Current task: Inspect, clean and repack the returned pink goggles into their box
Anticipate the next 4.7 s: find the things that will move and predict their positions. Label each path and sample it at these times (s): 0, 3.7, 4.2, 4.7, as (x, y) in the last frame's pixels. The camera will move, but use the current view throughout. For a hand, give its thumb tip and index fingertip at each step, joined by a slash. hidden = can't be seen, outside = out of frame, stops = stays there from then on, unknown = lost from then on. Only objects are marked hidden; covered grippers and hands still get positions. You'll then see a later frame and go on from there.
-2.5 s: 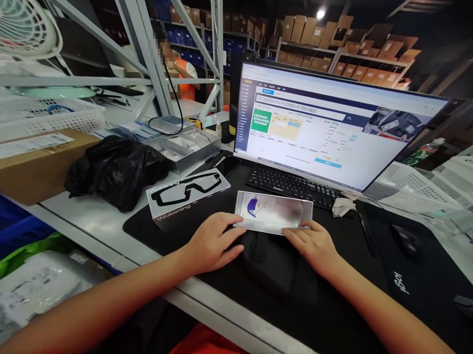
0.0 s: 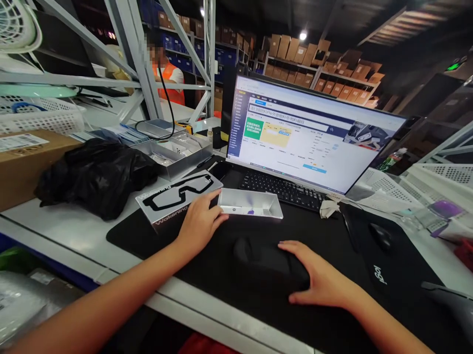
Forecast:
silver inner box tray: (250, 205) (246, 196) stops
black zippered goggles case: (268, 262) (322, 249) (305, 213) (291, 186)
left hand: (225, 214)/(221, 216) (320, 284)/(318, 230) unknown

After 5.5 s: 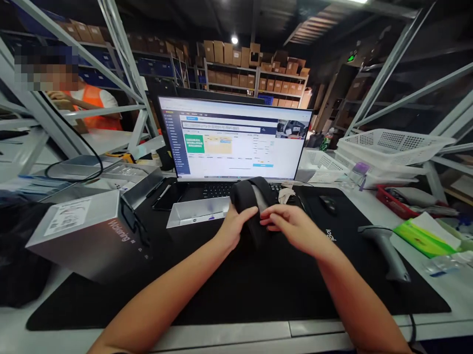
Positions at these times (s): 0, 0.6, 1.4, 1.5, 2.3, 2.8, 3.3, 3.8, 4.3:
black zippered goggles case: (253, 206) (268, 223) (271, 233) stops
grey drawstring pouch: (259, 199) (269, 204) (291, 194) (283, 209) (265, 215) (263, 225) (257, 218) (260, 222) (258, 228)
pink goggles with mirrored lens: hidden hidden hidden hidden hidden hidden (256, 216) (265, 222) (274, 222)
left hand: (264, 213)/(253, 199) (270, 235)/(270, 217) (266, 263)/(261, 244) (266, 255)/(257, 221) (262, 235)/(253, 206) (259, 238)/(265, 233) (258, 234)/(245, 214) (257, 237)/(253, 224) (261, 240)/(251, 209)
right hand: (273, 203)/(267, 208) (276, 214)/(276, 200) (303, 199)/(299, 181) (296, 209)/(285, 192) (279, 211)/(276, 204) (276, 224)/(278, 234) (274, 227)/(273, 221) (276, 220)/(274, 214) (282, 214)/(274, 213)

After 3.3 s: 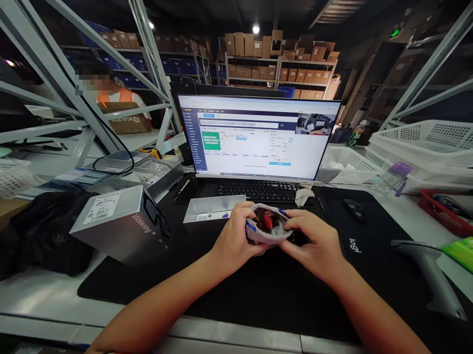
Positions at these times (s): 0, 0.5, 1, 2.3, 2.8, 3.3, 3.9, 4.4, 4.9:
grey drawstring pouch: (268, 225) (270, 230) (268, 235) (217, 256) stops
pink goggles with mirrored lens: (267, 222) (276, 230) (286, 230) (259, 216) (249, 232) (250, 225) (263, 221) (261, 223) (260, 240)
left hand: (268, 241)/(255, 219) (267, 244)/(263, 231) (272, 247)/(262, 213) (234, 235)/(228, 207) (231, 235)/(233, 232) (221, 240)/(231, 240) (227, 244)/(230, 253) (222, 240)/(227, 249) (220, 235)/(232, 231)
right hand: (286, 236)/(285, 230) (288, 229)/(287, 222) (295, 222)/(287, 221) (284, 218)/(285, 209) (269, 225)/(269, 217) (268, 222)/(270, 221) (280, 216)/(282, 213) (286, 242)/(297, 240) (296, 229)/(287, 227)

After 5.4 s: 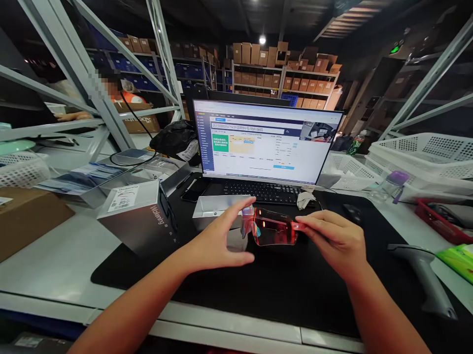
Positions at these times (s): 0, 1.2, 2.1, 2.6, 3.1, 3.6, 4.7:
pink goggles with mirrored lens: (270, 228) (294, 255) (310, 246) (317, 283) (372, 292) (381, 303) (350, 258)
small clear spray bottle: hidden outside outside (400, 339) outside outside (392, 321)
left hand: (249, 254)/(253, 201) (283, 251)/(290, 240) (307, 258)/(299, 254) (295, 277)/(308, 269) (348, 287)/(354, 285) (362, 300)/(368, 298) (343, 255)/(349, 251)
right hand: (304, 228)/(294, 219) (302, 203)/(302, 199) outside (387, 340)/(360, 288) outside/(389, 312) outside/(384, 317) (363, 297)/(389, 279)

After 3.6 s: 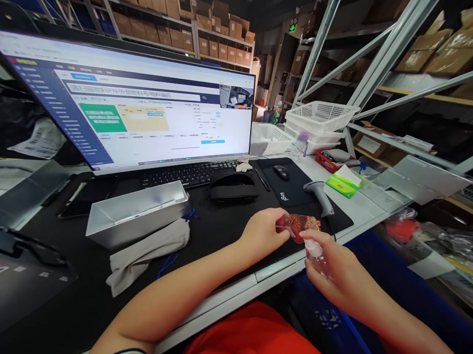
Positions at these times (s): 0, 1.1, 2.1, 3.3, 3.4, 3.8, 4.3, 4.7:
pink goggles with mirrored lens: (298, 227) (277, 206) (276, 195) (266, 194) (266, 192) (271, 200) (239, 203) (251, 209)
small clear spray bottle: (317, 258) (299, 236) hidden hidden hidden hidden (359, 185) (359, 185)
white cleaning tissue: hidden hidden hidden hidden (334, 185) (322, 149) (258, 204) (254, 204)
left hand: (288, 231)/(291, 228) (273, 205)/(276, 200) (279, 199)/(274, 201) (262, 201)/(263, 196) (260, 200)/(262, 195) (259, 203)/(266, 197) (240, 204)/(250, 195) (240, 194)/(251, 181)
right hand: (312, 260)/(298, 235) (287, 229)/(299, 209) unknown

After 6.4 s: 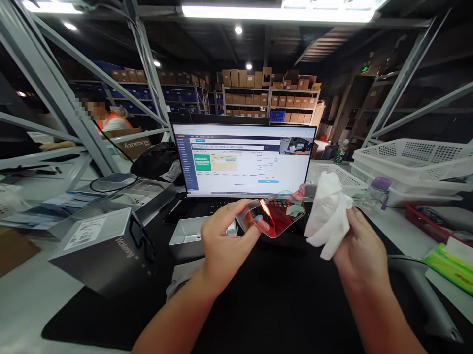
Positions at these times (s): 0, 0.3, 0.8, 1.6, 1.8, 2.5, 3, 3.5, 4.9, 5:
pink goggles with mirrored lens: (273, 216) (278, 209) (289, 221) (288, 226) (301, 214) (287, 229) (292, 246) (278, 248) (295, 267) (295, 265)
white cleaning tissue: (328, 214) (279, 238) (301, 217) (303, 212) (286, 230) (312, 230) (360, 235) (296, 270) (319, 284) (301, 280)
left hand: (253, 216)/(255, 203) (272, 226)/(269, 212) (284, 232)/(291, 220) (287, 232)/(294, 216) (284, 231)/(285, 214) (276, 228)/(288, 211) (274, 240)/(291, 227) (280, 244)/(296, 238) (287, 253)/(299, 255) (290, 255)/(298, 257)
right hand: (346, 207)/(344, 204) (293, 229)/(294, 228) (312, 213)/(326, 228) (318, 208)/(311, 208) (289, 231)/(300, 247) (315, 219)/(316, 216) (363, 239)/(394, 260) (293, 264)/(324, 266) (304, 285)/(335, 272) (292, 267)/(325, 267)

